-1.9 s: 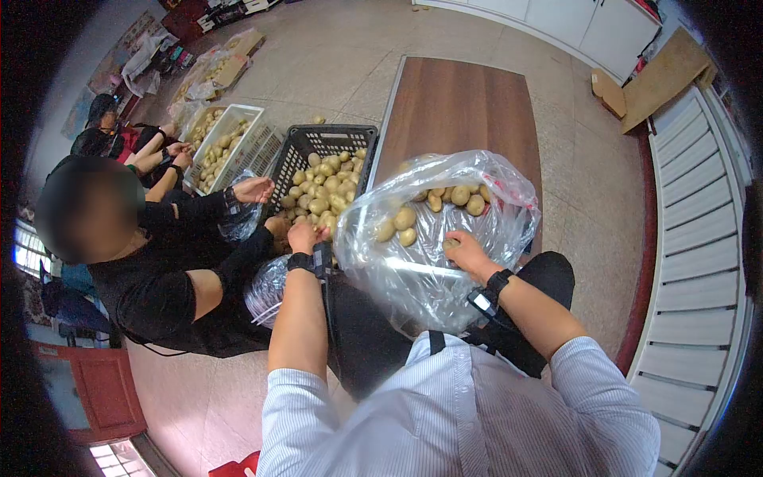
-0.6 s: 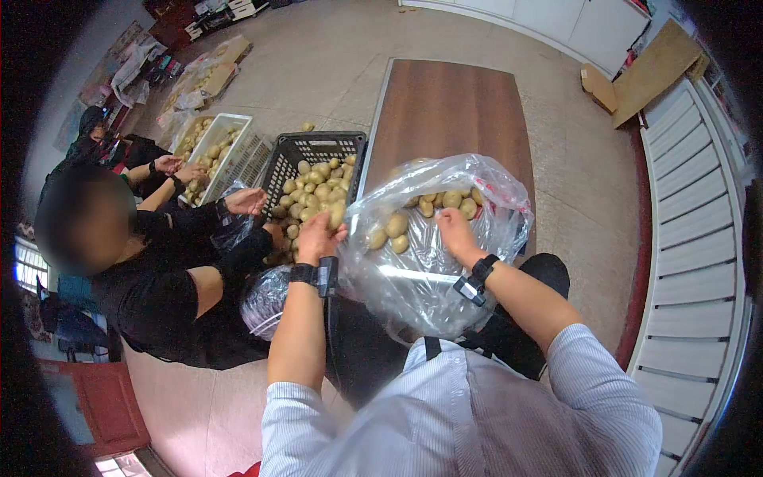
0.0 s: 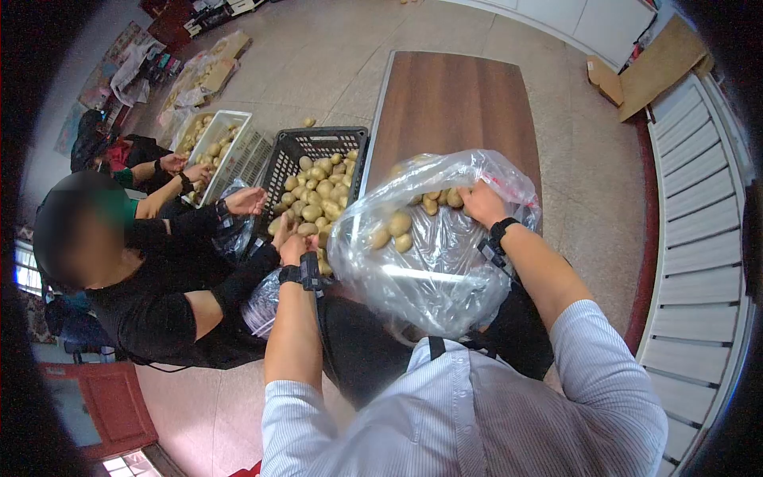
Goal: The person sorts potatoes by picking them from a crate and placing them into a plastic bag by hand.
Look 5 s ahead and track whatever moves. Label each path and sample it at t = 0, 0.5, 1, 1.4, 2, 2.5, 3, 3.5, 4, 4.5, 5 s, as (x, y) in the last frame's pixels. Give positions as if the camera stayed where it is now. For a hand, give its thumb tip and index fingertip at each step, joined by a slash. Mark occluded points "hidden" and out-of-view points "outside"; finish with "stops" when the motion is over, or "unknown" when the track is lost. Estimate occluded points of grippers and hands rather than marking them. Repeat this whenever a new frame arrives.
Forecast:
clear plastic bag: (432, 242) (440, 240) (442, 240) (439, 241) (442, 227) (443, 232) (435, 241) stops
yellow potato: hidden hidden hidden (456, 237) (456, 237) (456, 237) (450, 244) (391, 236) (371, 221) (326, 212) (307, 227)
left hand: (303, 231)/(290, 216) (362, 218)/(365, 221) (367, 220)/(368, 225) (366, 224)/(367, 228) (359, 214)/(355, 206) (357, 212)/(359, 207) (354, 217)/(357, 220) (384, 221)/(392, 228) (362, 209)/(370, 211) (321, 215)/(321, 209) (302, 228)/(305, 225)
right hand: (461, 191)/(475, 188) (443, 201)/(453, 189) (448, 234)/(459, 207) (441, 200)/(459, 186) (476, 137)/(477, 141) (455, 218)/(463, 202) (450, 256)/(445, 237) (394, 223)/(392, 225) (411, 230)/(413, 222) (448, 233)/(454, 211) (454, 232)/(457, 218)

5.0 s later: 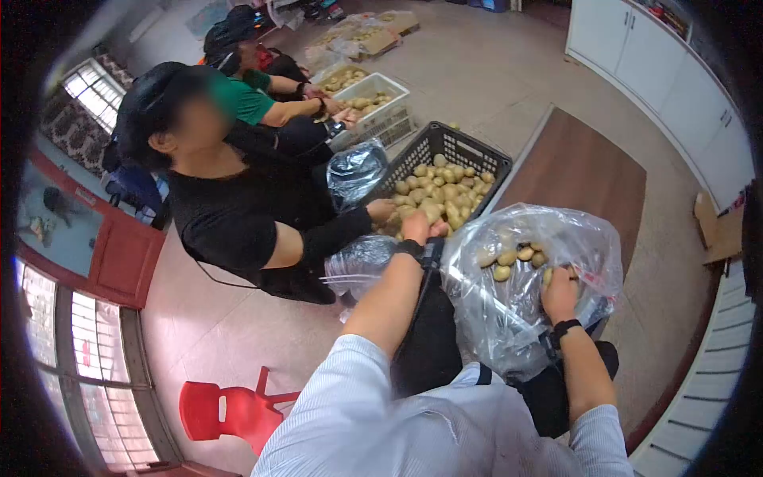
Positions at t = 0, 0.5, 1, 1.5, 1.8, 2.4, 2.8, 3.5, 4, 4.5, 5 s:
yellow potato: (547, 277) (545, 282) (538, 288) (515, 274) (503, 270) (483, 239) (452, 220) hidden hidden hidden hidden
yellow potato: (568, 289) (568, 289) (568, 289) (568, 289) (568, 289) (568, 289) (561, 291) (548, 295) (541, 294) (519, 264) (501, 259)
left hand: (428, 213)/(430, 212) (435, 227)/(419, 230) (452, 214)/(454, 215) (502, 238)/(501, 243) (514, 253)/(510, 260) (490, 226)/(490, 229) (450, 207)/(455, 211) (435, 235)/(420, 225) (437, 220)/(433, 222) (506, 242)/(502, 245) (509, 246)/(506, 250)
right hand: (548, 285)/(557, 274) (545, 293)/(553, 276) (542, 286)/(543, 283) (528, 274)/(518, 268) (518, 266)/(503, 272) (539, 284)/(543, 278) (560, 290)/(570, 278) (549, 301)/(554, 289) (545, 289)/(540, 285) (529, 263)/(518, 264) (524, 269)/(520, 273)

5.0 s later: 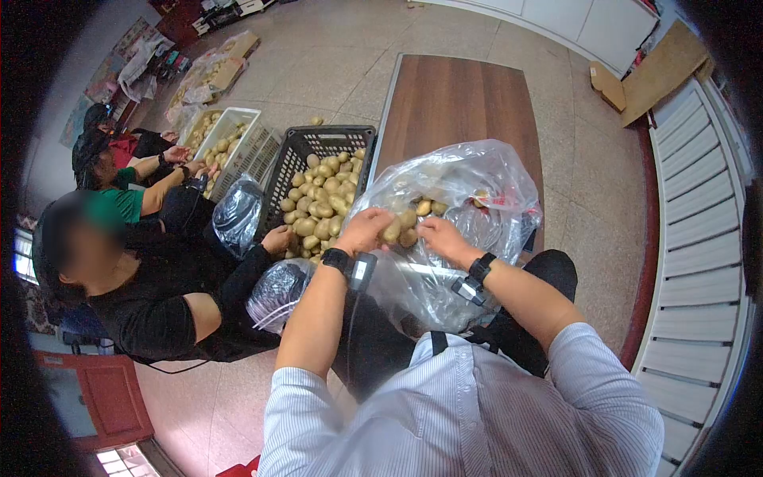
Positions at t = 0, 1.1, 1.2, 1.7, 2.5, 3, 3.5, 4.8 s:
clear plastic bag: (444, 233) (444, 233) (444, 233) (444, 233) (444, 233) (444, 233) (444, 233) (428, 218)
yellow potato: (391, 230) (364, 210) (345, 209) hidden hidden hidden hidden hidden
yellow potato: hidden hidden hidden hidden (425, 230) (390, 229) hidden hidden
left hand: (392, 215)/(393, 218) (357, 199)/(363, 199) (337, 201)/(344, 200) (324, 233)/(320, 229) (355, 213)/(357, 214) (387, 219)/(391, 221) (336, 216)/(336, 214) (341, 204)/(334, 205)
right hand: (421, 227)/(421, 232) (477, 204)/(479, 198) (478, 208)/(478, 201) (472, 232)/(472, 224) (419, 232)/(416, 224) (392, 220)/(387, 230) (420, 227)/(419, 225) (439, 159)/(441, 143)

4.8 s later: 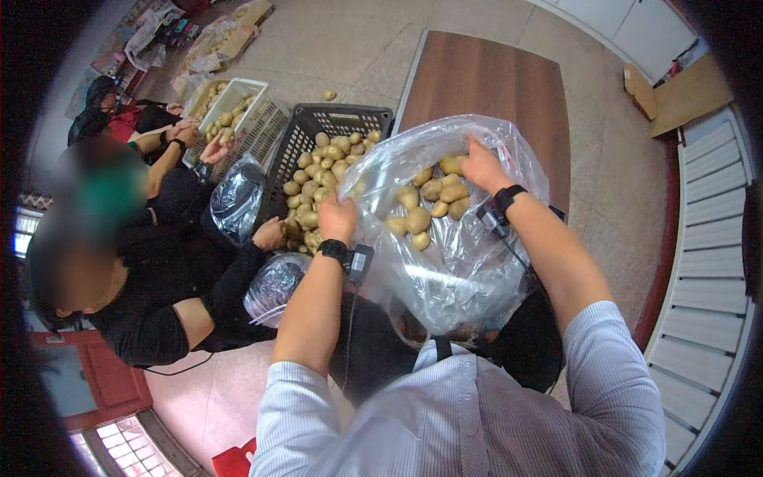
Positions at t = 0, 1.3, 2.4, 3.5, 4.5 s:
yellow potato: (417, 221) (417, 221) (434, 239) (430, 241) (447, 249)
left hand: (349, 200)/(341, 199) (357, 198)/(350, 199) (363, 208)/(348, 203) (357, 203)/(347, 194) (373, 221)/(373, 221)
right hand: (463, 158)/(466, 139) (447, 204)/(448, 175) (443, 241)/(433, 218) (438, 248)/(432, 230) (439, 260)/(440, 249)

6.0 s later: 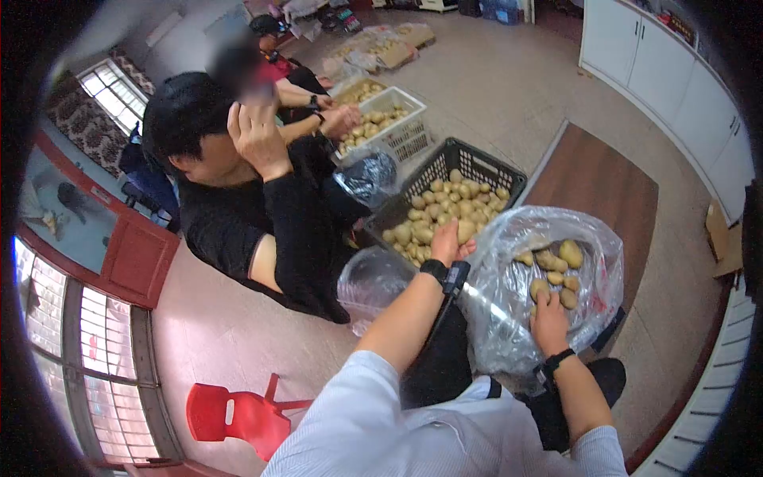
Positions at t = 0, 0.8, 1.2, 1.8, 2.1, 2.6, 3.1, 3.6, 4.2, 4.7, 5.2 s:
yellow potato: (569, 298) (569, 298) (568, 299) (518, 268) (502, 264) (474, 237) hidden hidden hidden hidden hidden
yellow potato: (539, 290) (539, 290) (539, 290) (538, 290) (537, 289) (536, 289) (533, 298) (540, 301) (517, 270) (510, 257) hidden
left hand: (455, 217)/(464, 224) (431, 223)/(435, 228) (457, 221)/(459, 222) (514, 246)/(513, 257) (511, 245)/(509, 258) (478, 234)/(477, 234) (449, 230)/(446, 232) (448, 240)/(437, 235) (507, 250)/(508, 249) (509, 252)/(507, 254) (446, 221)/(451, 223)
right hand: (536, 316)/(543, 294) (547, 311)/(550, 288) (551, 312)/(554, 301) (518, 274)/(524, 271) (521, 276)/(524, 266) (542, 304)/(542, 287) (537, 308)/(536, 294) (534, 307)/(543, 290) (527, 268)/(515, 269) (536, 283)/(544, 275) (565, 296)/(572, 278)

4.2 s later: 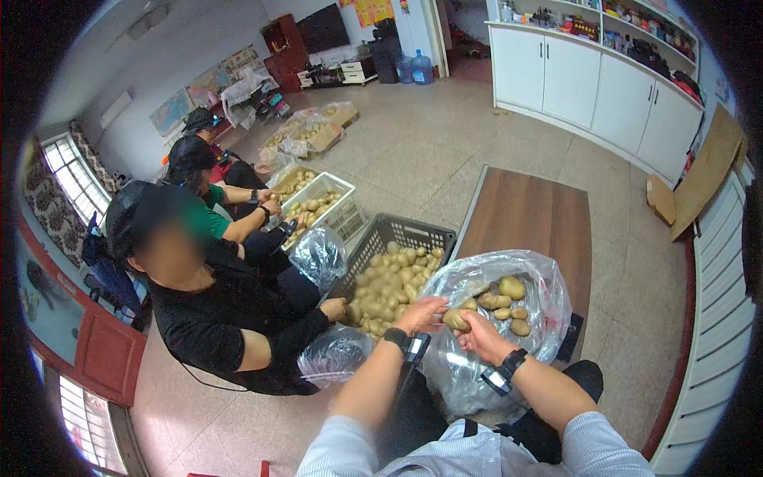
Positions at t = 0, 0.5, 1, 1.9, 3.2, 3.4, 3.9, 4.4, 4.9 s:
small yellow potato: (520, 327) (520, 327) hidden hidden (447, 311) (436, 303) hidden hidden hidden
left hand: (445, 303)/(447, 302) (445, 305)/(446, 307) (386, 291)/(391, 293) (391, 311)/(382, 310) (446, 300)/(444, 302) (433, 292)/(433, 296) (388, 288)/(394, 286) (392, 303)/(379, 303) (392, 305)/(380, 307)
right hand: (464, 314)/(454, 318) (481, 324)/(487, 315) (513, 325)/(515, 309) (508, 338)/(508, 335) (464, 327)/(465, 312) (484, 332)/(486, 317) (516, 346)/(518, 332) (517, 343)/(514, 335) (508, 346)/(513, 335)

